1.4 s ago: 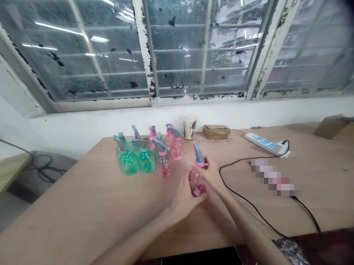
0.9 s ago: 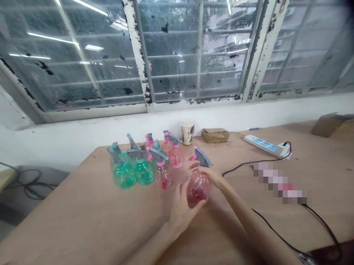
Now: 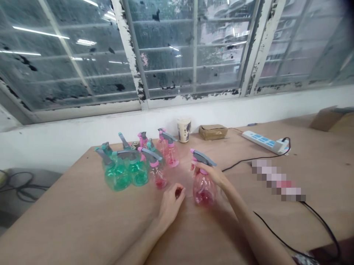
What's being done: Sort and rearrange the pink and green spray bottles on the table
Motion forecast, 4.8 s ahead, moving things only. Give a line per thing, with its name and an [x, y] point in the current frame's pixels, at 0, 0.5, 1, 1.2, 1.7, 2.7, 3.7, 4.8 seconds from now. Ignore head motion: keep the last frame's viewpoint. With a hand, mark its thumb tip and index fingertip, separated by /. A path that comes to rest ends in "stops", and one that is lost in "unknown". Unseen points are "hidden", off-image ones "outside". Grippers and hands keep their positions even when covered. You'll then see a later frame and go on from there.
left hand: [183, 190]/[184, 194] [184, 191]/[185, 195] [185, 192]/[186, 195] [184, 192]/[186, 194] [185, 191]/[186, 194] [183, 193]/[186, 193] [184, 193]/[184, 186] [185, 193]/[184, 185]
right hand: [193, 163]/[193, 169] [192, 166]/[189, 167] [193, 166]/[189, 167] [193, 167]/[191, 170] [191, 169]/[189, 167] [192, 165]/[189, 157] stops

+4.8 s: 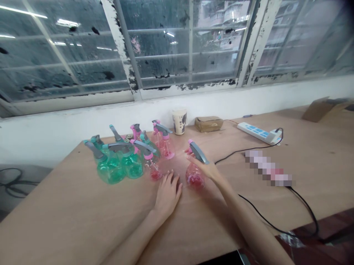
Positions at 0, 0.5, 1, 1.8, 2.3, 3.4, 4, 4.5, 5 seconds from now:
pink spray bottle with grey trigger: [195, 169] [195, 169] [194, 170] [194, 170] [196, 159] [194, 137] stops
pink spray bottle with grey trigger: [153, 165] [153, 165] [153, 165] [153, 165] [153, 165] [153, 165] [162, 164] [187, 177] [189, 180]
left hand: [180, 184]/[178, 177] [180, 184]/[179, 177] [180, 184]/[179, 176] [180, 184]/[179, 177] [180, 184]/[180, 177] [178, 185]/[178, 178] [180, 192]/[182, 189] unknown

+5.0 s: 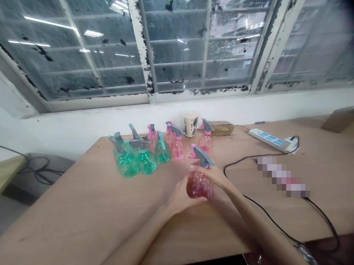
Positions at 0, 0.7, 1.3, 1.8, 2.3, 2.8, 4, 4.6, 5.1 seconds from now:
pink spray bottle with grey trigger: [200, 179] [210, 171] [210, 173] stops
left hand: [202, 196]/[196, 174] [180, 176]/[181, 176] [181, 176]/[178, 169] stops
right hand: [191, 166]/[192, 162] [206, 161]/[205, 159] [206, 161]/[207, 162] [207, 161]/[209, 162] [205, 162]/[206, 163] [204, 161]/[204, 160] [203, 161]/[202, 155] [204, 161]/[206, 161] [202, 161]/[202, 154]

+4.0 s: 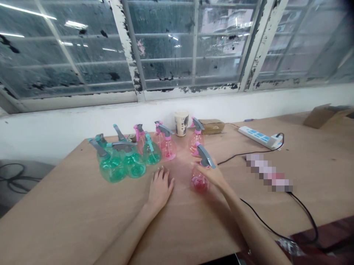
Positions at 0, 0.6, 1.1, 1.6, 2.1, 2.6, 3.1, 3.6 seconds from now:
right hand: [192, 163]/[192, 157] [193, 163]/[196, 162] [191, 163]/[192, 155] [191, 163]/[191, 154] [194, 163]/[195, 162] [192, 163]/[192, 158] [191, 163]/[192, 162] [194, 164]/[196, 163]

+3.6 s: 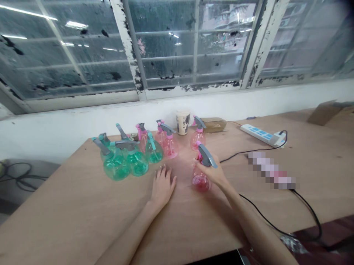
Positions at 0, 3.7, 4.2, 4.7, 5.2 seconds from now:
pink spray bottle with grey trigger: [202, 174] [210, 149] stops
pink spray bottle with grey trigger: [170, 144] [194, 176] [193, 172] stops
left hand: [174, 177]/[170, 169] [185, 184]/[179, 168] [170, 175]/[168, 168] stops
right hand: [196, 161]/[198, 161] [187, 162]/[186, 156] [187, 160]/[188, 159] [187, 159]/[191, 161] [187, 158]/[186, 151]

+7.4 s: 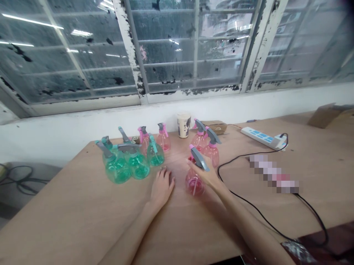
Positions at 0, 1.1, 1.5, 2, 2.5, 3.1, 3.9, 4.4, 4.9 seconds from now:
pink spray bottle with grey trigger: [195, 177] [194, 177] [193, 179] [193, 178] [193, 179] [193, 179] [185, 170] [182, 146] [183, 144]
right hand: [188, 162]/[190, 161] [185, 166]/[185, 158] [187, 165]/[189, 166] [184, 168]/[184, 156] [184, 167]/[185, 154] [190, 163]/[191, 163] [181, 153]/[183, 145] [177, 135]/[180, 130] unknown

